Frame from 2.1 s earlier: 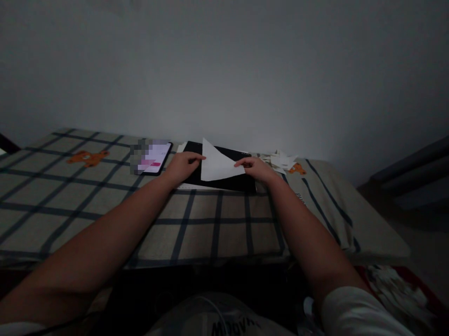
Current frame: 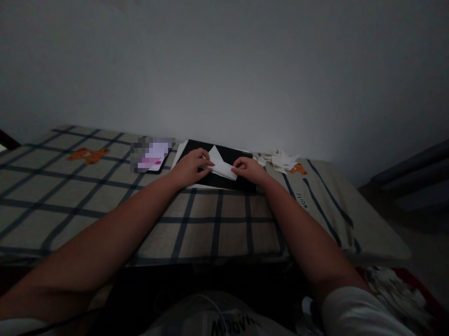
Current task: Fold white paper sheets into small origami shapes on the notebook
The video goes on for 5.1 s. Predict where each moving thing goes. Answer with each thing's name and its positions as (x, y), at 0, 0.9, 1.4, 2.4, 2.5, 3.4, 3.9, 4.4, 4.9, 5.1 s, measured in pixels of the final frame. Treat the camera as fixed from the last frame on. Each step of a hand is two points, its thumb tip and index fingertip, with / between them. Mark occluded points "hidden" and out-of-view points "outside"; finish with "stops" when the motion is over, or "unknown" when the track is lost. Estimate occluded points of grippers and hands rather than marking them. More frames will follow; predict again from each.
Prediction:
left hand: (211, 169)/(214, 167) (217, 179)/(219, 172) stops
right hand: (233, 171)/(233, 169) (223, 177)/(224, 177) (224, 173)/(221, 160) (223, 175)/(218, 167) (221, 178)/(216, 168) (221, 180)/(217, 169) (221, 179)/(215, 170) (220, 181)/(215, 174) stops

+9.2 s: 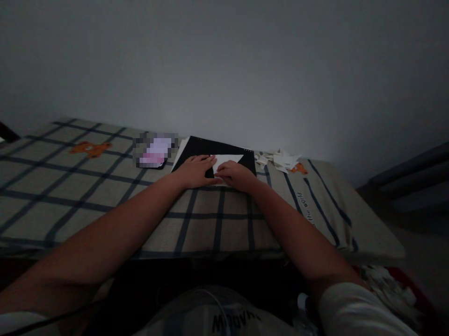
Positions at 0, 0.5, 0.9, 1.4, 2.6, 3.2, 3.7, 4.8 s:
left hand: (221, 182)/(219, 159) (221, 182)/(218, 159) (221, 183)/(219, 159) (215, 171)/(218, 159) (214, 172)/(215, 158) (212, 163)/(214, 164) (211, 164)/(211, 166) (218, 168)/(214, 168)
right hand: (221, 176)/(214, 177) (217, 171)/(213, 172) (217, 177)/(216, 179) (221, 187)/(216, 188) (224, 170)/(224, 173) (230, 160)/(230, 161) (236, 159)/(237, 163) (224, 168)/(224, 169)

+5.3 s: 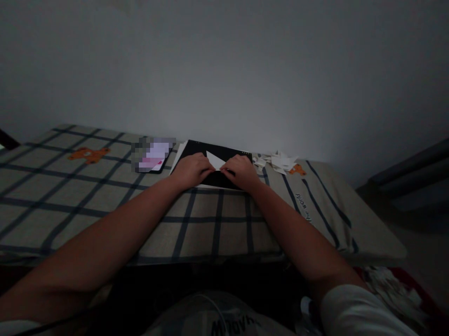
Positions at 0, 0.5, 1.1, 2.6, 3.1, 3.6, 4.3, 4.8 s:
left hand: (213, 171)/(212, 171) (214, 170)/(213, 171) (206, 164)/(204, 165) (212, 170)/(212, 170) (217, 174)/(216, 174) (213, 169)/(214, 169) (218, 171)/(216, 171) (212, 167)/(211, 168)
right hand: (223, 171)/(222, 171) (223, 171)/(223, 172) (237, 169)/(236, 172) (227, 172)/(225, 174) (221, 174)/(220, 174) (230, 172)/(228, 172) (225, 174)/(224, 173) (234, 172)/(233, 172)

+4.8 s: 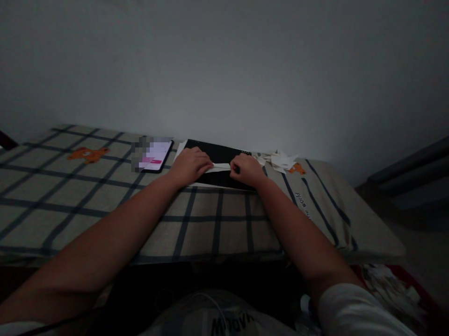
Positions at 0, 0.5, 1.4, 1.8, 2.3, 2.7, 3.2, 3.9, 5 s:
left hand: (212, 166)/(210, 167) (218, 170)/(216, 170) (214, 168)/(212, 168) (217, 170)/(216, 171) (216, 170)/(215, 171) (211, 168)/(211, 169) (216, 175)/(214, 175) (209, 168)/(213, 164) (210, 169)/(214, 164)
right hand: (234, 171)/(233, 171) (224, 172)/(223, 172) (228, 172)/(227, 171) (222, 171)/(223, 171) (223, 173)/(224, 172) (226, 172)/(227, 172) (224, 173)/(223, 173) (223, 175)/(217, 167) (219, 173)/(215, 172)

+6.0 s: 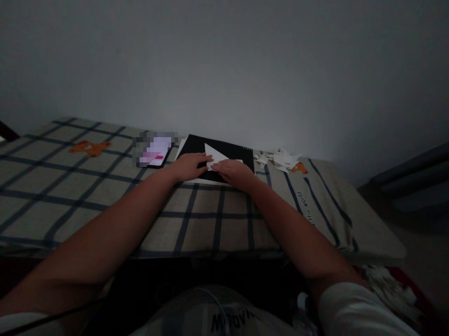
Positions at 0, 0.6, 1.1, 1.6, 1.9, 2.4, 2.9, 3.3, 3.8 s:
right hand: (220, 173)/(211, 170) (221, 174)/(215, 172) (224, 176)/(216, 174) (223, 177)/(215, 175) (224, 178)/(217, 177) (220, 178)/(210, 175) (223, 175)/(216, 174) stops

